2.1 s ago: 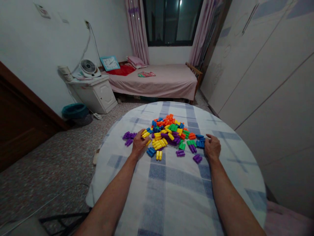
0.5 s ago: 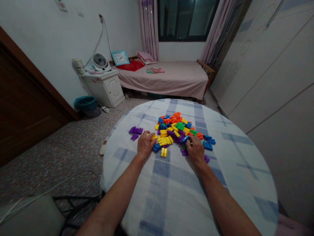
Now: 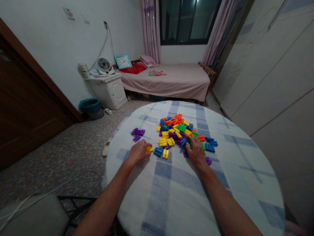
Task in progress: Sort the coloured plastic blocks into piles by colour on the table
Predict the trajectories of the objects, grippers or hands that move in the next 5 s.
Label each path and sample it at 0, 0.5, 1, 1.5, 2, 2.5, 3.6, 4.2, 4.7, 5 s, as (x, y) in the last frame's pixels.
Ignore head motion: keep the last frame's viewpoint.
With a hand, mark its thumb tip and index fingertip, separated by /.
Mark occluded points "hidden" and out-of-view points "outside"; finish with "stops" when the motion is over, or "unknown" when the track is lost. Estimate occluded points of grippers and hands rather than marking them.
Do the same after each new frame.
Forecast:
yellow plastic block: (150, 149) (147, 156) (147, 156) (147, 156) (144, 148) stops
blue plastic block: (184, 142) (184, 142) (185, 143) (185, 143) (182, 145) (179, 146) (209, 147) hidden hidden hidden
bunch of purple blocks: (138, 134) (138, 134) (141, 132) (149, 123) stops
bunch of blue blocks: (211, 144) (211, 144) (211, 144) (211, 144) (211, 144) (211, 144) (211, 143) (211, 132) (214, 127) (217, 130)
left hand: (150, 151)/(152, 147) (141, 147)/(142, 139) (144, 139)/(144, 128) (152, 128)/(151, 119) (145, 152)/(148, 147) (161, 133)/(164, 129) (159, 133)/(161, 132) (160, 134)/(161, 133) (160, 133)/(161, 131) (165, 134)/(163, 129)
right hand: (187, 142)/(185, 135) (188, 142)/(186, 136) (188, 143)/(186, 136) (188, 143)/(186, 136) (183, 145)/(183, 137) (181, 148)/(181, 143) (211, 143)/(213, 137) (207, 133)/(209, 129) (211, 128)/(213, 124) (198, 134)/(198, 130)

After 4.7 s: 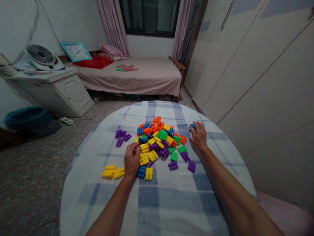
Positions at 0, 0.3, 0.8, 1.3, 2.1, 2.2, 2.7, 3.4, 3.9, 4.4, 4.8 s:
heap of mixed coloured blocks: (158, 140) (158, 139) (161, 135) (158, 136) (158, 136) (158, 136) (158, 133) (158, 129) stops
left hand: (139, 147)/(140, 144) (145, 147)/(142, 140) (154, 134)/(150, 128) (145, 138)/(143, 132) (141, 137)/(141, 132) (142, 136)/(141, 132) (142, 136)/(142, 132) (152, 137)/(146, 130) (147, 135)/(145, 131) (146, 140)/(147, 132) (145, 138)/(145, 133)
right hand: (191, 128)/(192, 123) (180, 138)/(179, 132) (172, 134)/(173, 128) (169, 150)/(174, 134) (156, 161)/(156, 145) (164, 161)/(168, 144) (164, 151)/(170, 136) (168, 140)/(175, 130) (177, 138)/(176, 136) (181, 136)/(178, 135) (182, 137)/(178, 135)

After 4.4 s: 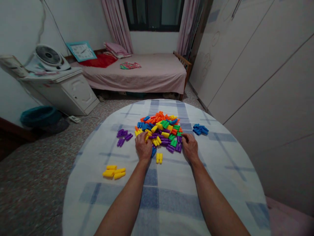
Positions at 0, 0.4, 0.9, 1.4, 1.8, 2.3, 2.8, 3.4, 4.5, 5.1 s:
bunch of purple blocks: (124, 136) (124, 136) (124, 136) (124, 136) (124, 136) (124, 136) (124, 136) (127, 131) (123, 129) (123, 129)
joined yellow blocks: hidden hidden hidden (147, 134) (152, 135) (127, 157) (125, 161) (126, 158) stops
left hand: (147, 140)/(148, 132) (146, 139)/(146, 133) (148, 137)/(147, 132) (145, 137)/(146, 133) (151, 136)/(152, 132) (128, 160)/(130, 150) (129, 164)/(128, 153) (132, 133)/(132, 129) (151, 136)/(150, 135) (160, 143)/(158, 138)

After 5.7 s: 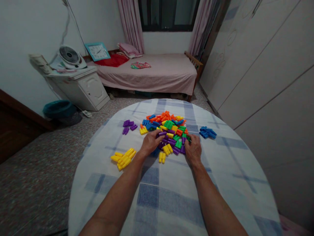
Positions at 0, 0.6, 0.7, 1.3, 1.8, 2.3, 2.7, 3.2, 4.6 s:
purple plastic block: (162, 134) (124, 125) (123, 126) (121, 133) stops
joined green blocks: hidden hidden hidden (186, 136) (186, 136) (162, 139) (150, 132) (166, 139) (181, 129)
left hand: (164, 136)/(163, 134) (125, 126)/(126, 125) (128, 126)/(127, 124) (150, 137)/(153, 132) (159, 139)/(162, 136) (165, 141)/(165, 139) (152, 133)/(153, 136) (165, 143)/(168, 136) (156, 138)/(160, 135)
right hand: (187, 140)/(186, 136) (187, 140)/(186, 136) (187, 140)/(186, 136) (184, 139)/(188, 134) (187, 139)/(187, 135) (166, 144)/(164, 138) (167, 144)/(166, 136) (166, 144)/(166, 132) (181, 130)/(181, 129)

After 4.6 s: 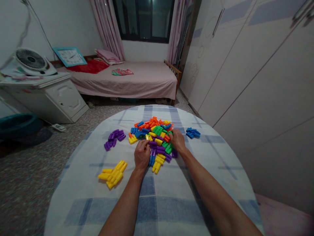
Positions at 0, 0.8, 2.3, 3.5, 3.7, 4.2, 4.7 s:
bunch of blue blocks: (193, 133) (191, 133) (184, 125) stops
joined green blocks: (170, 133) (208, 153) stops
bunch of green blocks: (158, 130) (158, 130) (158, 130) (158, 131) (161, 130) (189, 131) (203, 138)
right hand: (170, 134)/(170, 133) (190, 137)/(198, 130) (169, 130)/(168, 129) (165, 136)/(165, 134) (167, 135)/(167, 133) (190, 137)/(190, 136) (202, 142)/(203, 135)

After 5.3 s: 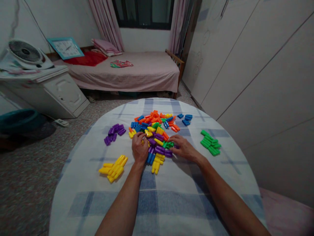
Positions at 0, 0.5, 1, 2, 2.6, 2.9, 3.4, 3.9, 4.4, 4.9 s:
green plastic block: (168, 145) (165, 144) (169, 142) (196, 135) (199, 136) stops
joined orange blocks: hidden hidden hidden (170, 130) (170, 130) (170, 130) (170, 130) (175, 132) (162, 139) (163, 140)
green plastic block: hidden hidden hidden hidden hidden hidden hidden (169, 128) (152, 136) (150, 137)
left hand: (145, 138)/(147, 135) (145, 139)/(147, 135) (144, 139)/(147, 135) (144, 139)/(147, 135) (144, 139)/(147, 135) (146, 139)/(149, 135) (146, 139)/(149, 135) (146, 138)/(149, 135) (151, 138)/(151, 132) (149, 136)/(148, 136)
right hand: (172, 147)/(168, 142) (167, 146)/(164, 141) (171, 143)/(171, 139) (195, 136)/(195, 133) (173, 151)/(170, 144) (172, 141)/(170, 139) (167, 132)/(170, 126) (171, 134)/(174, 130) (159, 144)/(158, 135) (160, 145)/(161, 137)

